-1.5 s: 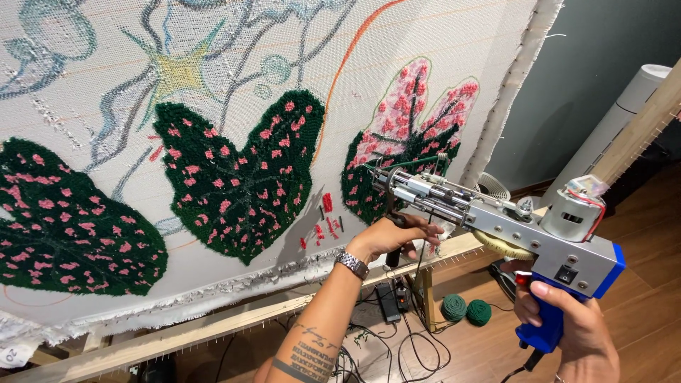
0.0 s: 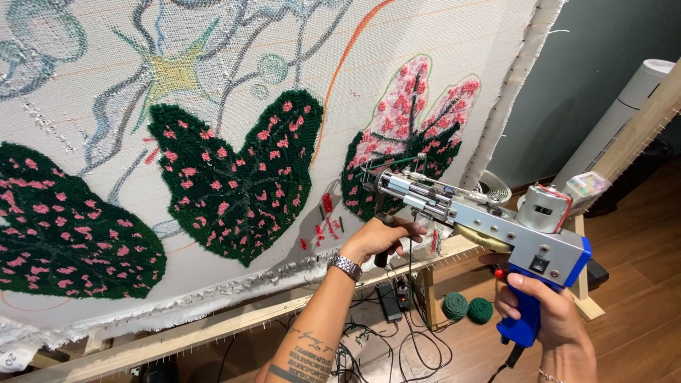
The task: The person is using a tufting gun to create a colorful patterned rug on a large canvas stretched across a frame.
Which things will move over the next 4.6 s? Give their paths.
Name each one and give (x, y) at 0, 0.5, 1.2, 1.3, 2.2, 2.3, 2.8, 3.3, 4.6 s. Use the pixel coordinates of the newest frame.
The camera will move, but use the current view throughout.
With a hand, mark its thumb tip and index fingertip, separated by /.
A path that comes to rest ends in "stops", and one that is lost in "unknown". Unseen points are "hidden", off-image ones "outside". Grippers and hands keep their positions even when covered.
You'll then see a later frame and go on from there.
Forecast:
blue and silver tufting gun: (500, 231) (480, 223) (477, 221) (475, 219) (448, 227) (448, 226) (459, 224) (501, 228) (479, 222)
left hand: (412, 225)/(420, 229) (404, 225)/(411, 228) (407, 220)/(412, 225) (406, 218)/(411, 222) (389, 206)/(391, 208) (389, 205)/(392, 206) (387, 209)/(392, 209) (419, 209)/(428, 213) (407, 226)/(410, 228)
right hand: (515, 277)/(506, 270) (496, 269)/(491, 266) (489, 266)/(487, 263) (487, 264)/(486, 258) (446, 272)/(443, 266) (446, 270)/(443, 263) (464, 271)/(465, 264) (515, 278)/(508, 248) (489, 271)/(486, 267)

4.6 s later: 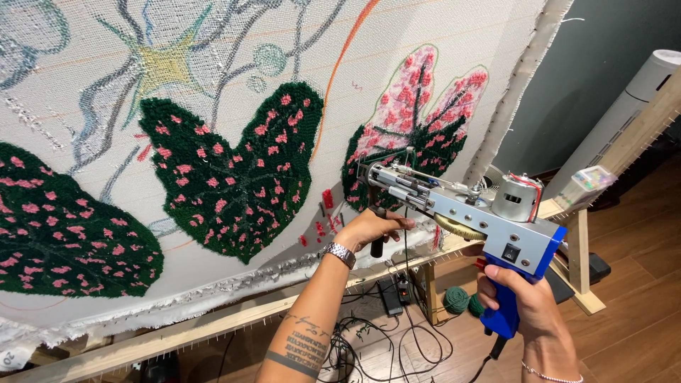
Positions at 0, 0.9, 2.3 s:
blue and silver tufting gun: (481, 219) (448, 223) (501, 224)
left hand: (407, 223)/(410, 225) (381, 209)/(393, 201) (428, 207)/(431, 207)
right hand: (491, 270)/(489, 265) (452, 268)/(455, 268) (519, 278)/(512, 256)

